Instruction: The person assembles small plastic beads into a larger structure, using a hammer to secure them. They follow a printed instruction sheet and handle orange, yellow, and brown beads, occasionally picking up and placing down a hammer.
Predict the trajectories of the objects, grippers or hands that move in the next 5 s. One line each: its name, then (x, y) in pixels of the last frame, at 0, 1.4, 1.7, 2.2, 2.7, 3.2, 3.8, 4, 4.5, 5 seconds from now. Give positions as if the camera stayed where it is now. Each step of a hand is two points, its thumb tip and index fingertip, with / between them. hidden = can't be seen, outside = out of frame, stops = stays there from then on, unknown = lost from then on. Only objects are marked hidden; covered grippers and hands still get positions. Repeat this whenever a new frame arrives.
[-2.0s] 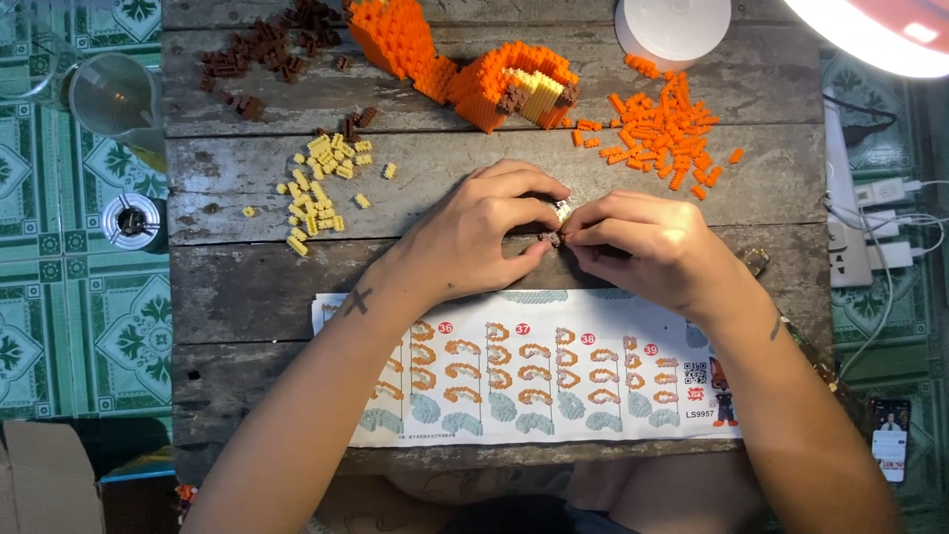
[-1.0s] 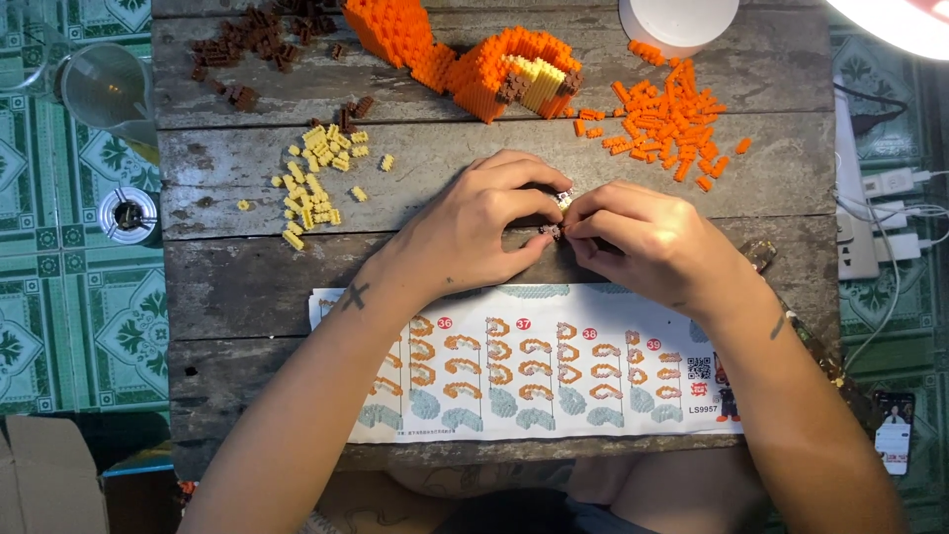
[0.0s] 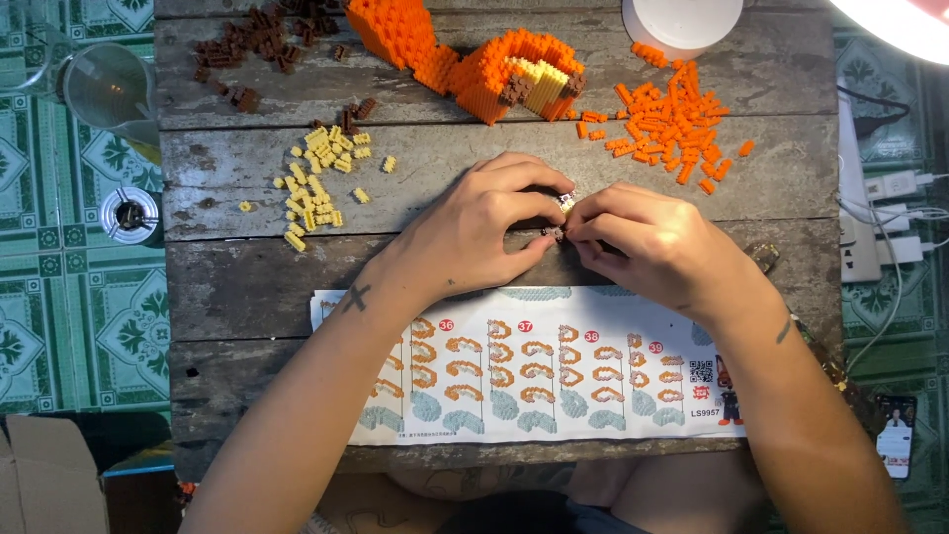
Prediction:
brown and yellow brick assembly: (562, 217) (562, 215) (553, 212) (555, 198) (579, 182) (582, 157) (586, 158) (588, 158) (587, 156) (581, 151)
left hand: (549, 239)/(558, 224) (555, 239)/(558, 224) (555, 236)/(572, 190) (557, 233)/(540, 188) (561, 209)/(557, 191) (560, 194)/(561, 158) stops
right hand: (572, 238)/(594, 242) (572, 241)/(591, 244) (571, 241)/(589, 239) (595, 208)/(596, 210) (612, 194)/(607, 187) (598, 198)/(597, 181) (600, 199)/(597, 180) (599, 198)/(595, 182) (590, 199)/(592, 184) (581, 189)/(586, 180)

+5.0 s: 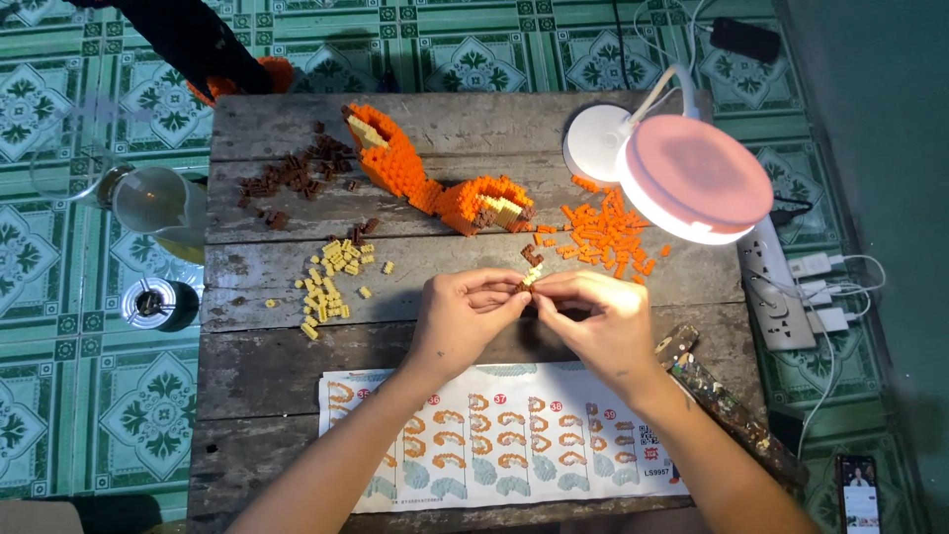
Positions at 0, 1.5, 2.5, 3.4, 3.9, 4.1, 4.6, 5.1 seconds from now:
brown and yellow brick assembly: (532, 270) (532, 306) (523, 323) (517, 326) (522, 340) stops
small orange brick: hidden (568, 258) (568, 258) (562, 257) (546, 274) (532, 294) (522, 299) (520, 297)
left hand: (523, 301)/(521, 276) (525, 301)/(534, 289) (523, 325)/(512, 321) (542, 332)/(521, 319) (526, 311)/(530, 294) (528, 310)/(533, 295) (519, 304)/(510, 307) (512, 299)/(514, 296)
right hand: (535, 297)/(538, 291) (547, 326)/(545, 311) (539, 331)/(538, 326) (572, 268)/(571, 255) (556, 276)/(550, 272) (540, 296)/(535, 296) (560, 265)/(558, 260) (559, 279)/(553, 281)

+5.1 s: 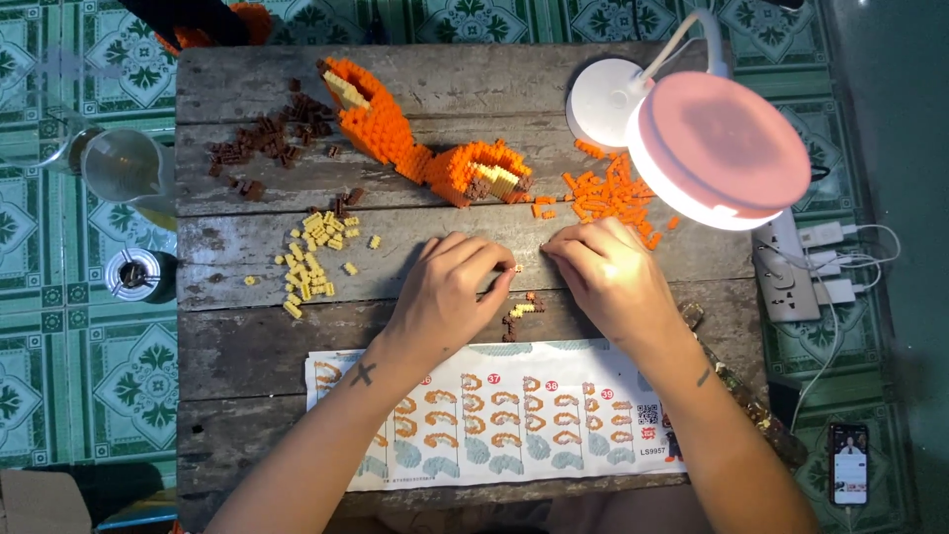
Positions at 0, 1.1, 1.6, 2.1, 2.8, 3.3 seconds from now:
right hand: (559, 249)/(552, 251) (540, 274)/(542, 278) (539, 278)/(543, 281) (541, 318)/(542, 299) (547, 310)/(542, 300) (548, 305)/(544, 285)

